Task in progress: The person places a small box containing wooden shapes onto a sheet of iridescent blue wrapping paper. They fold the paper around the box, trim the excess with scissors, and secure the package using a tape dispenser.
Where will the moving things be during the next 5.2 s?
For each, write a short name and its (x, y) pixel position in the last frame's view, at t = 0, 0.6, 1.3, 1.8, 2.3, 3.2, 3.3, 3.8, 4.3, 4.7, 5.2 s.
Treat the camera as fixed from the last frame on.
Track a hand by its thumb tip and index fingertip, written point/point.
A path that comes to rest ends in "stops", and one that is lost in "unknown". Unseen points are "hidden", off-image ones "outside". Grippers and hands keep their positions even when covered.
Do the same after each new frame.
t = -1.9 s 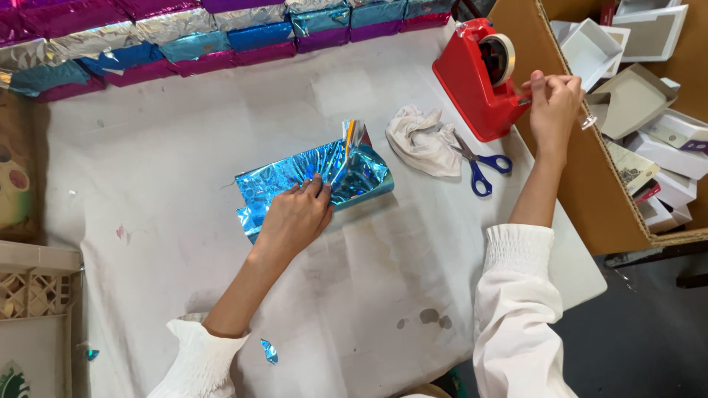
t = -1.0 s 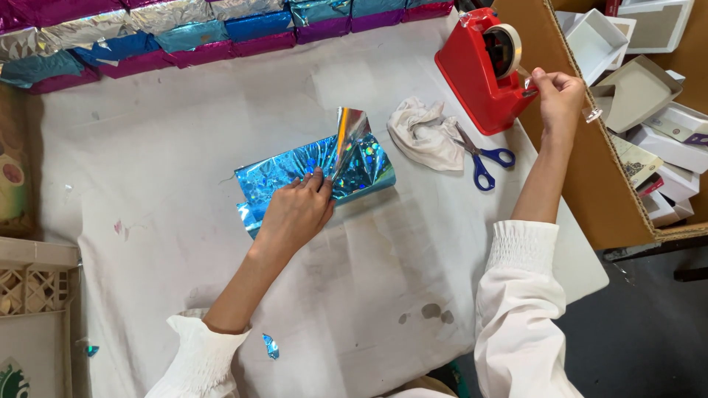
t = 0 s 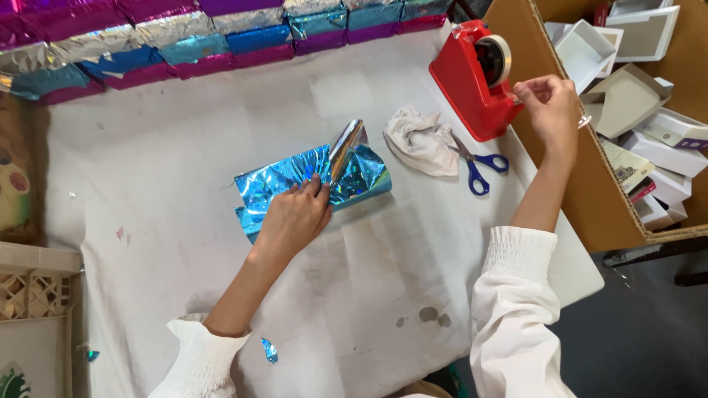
strip of clear tape: (513, 94) (520, 93) (511, 87) (517, 97) (525, 98) (524, 105) (521, 107) (516, 110) (508, 139) (419, 112) hidden
right hand: (521, 85)/(532, 87) (527, 96)/(533, 86) (526, 147)/(521, 135) (525, 97)/(521, 119) (535, 101)/(536, 110) (529, 108)/(530, 117) (524, 110)/(527, 118) (519, 110)/(523, 114) (517, 137)/(514, 139) (422, 112)/(422, 95) (352, 175)/(332, 145)

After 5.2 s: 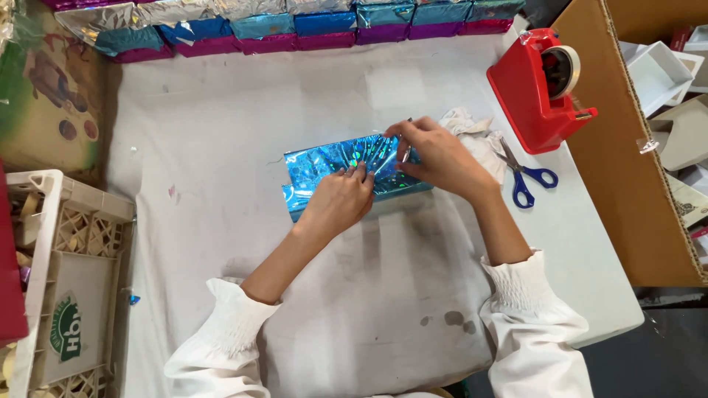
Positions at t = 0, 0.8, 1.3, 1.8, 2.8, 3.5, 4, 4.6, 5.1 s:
left hand: (368, 193)/(365, 175) (370, 192)/(368, 175) (369, 188)/(363, 179) (377, 193)/(366, 185) (368, 174)/(377, 161) (379, 175)/(368, 165) (378, 201)/(370, 170) (375, 185)/(376, 161) (372, 185)/(373, 165)
right hand: (401, 168)/(387, 136) (409, 162)/(408, 164) (386, 177)/(389, 160) (389, 179)/(395, 160) (390, 174)/(395, 169) (392, 174)/(396, 170) (411, 160)/(415, 160) (394, 173)/(392, 167) (400, 168)/(401, 165)

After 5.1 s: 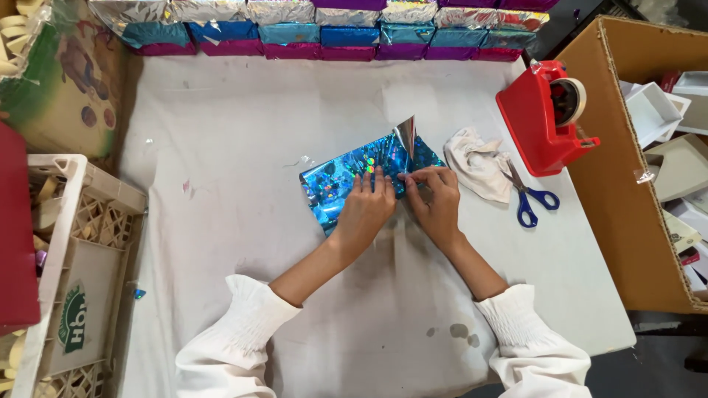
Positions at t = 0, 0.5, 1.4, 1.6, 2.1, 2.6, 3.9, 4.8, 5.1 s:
right hand: (410, 180)/(411, 178) (428, 165)/(429, 168) (395, 176)/(401, 186) (394, 180)/(402, 187) (392, 180)/(407, 189) (393, 184)/(417, 207) (415, 201)/(406, 190) (408, 168)/(417, 157) (415, 168)/(425, 163)

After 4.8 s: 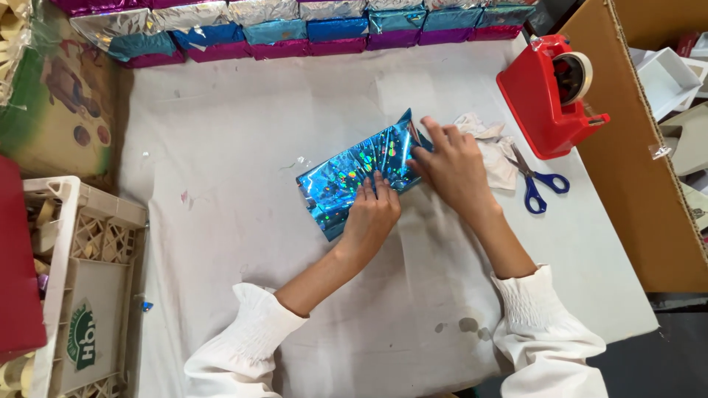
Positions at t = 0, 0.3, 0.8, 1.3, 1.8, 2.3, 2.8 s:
right hand: (410, 165)/(419, 152) (418, 164)/(428, 158) (422, 148)/(423, 133) (418, 123)/(420, 107) (432, 120)/(427, 105) (416, 192)/(405, 173) (408, 197)/(409, 175)

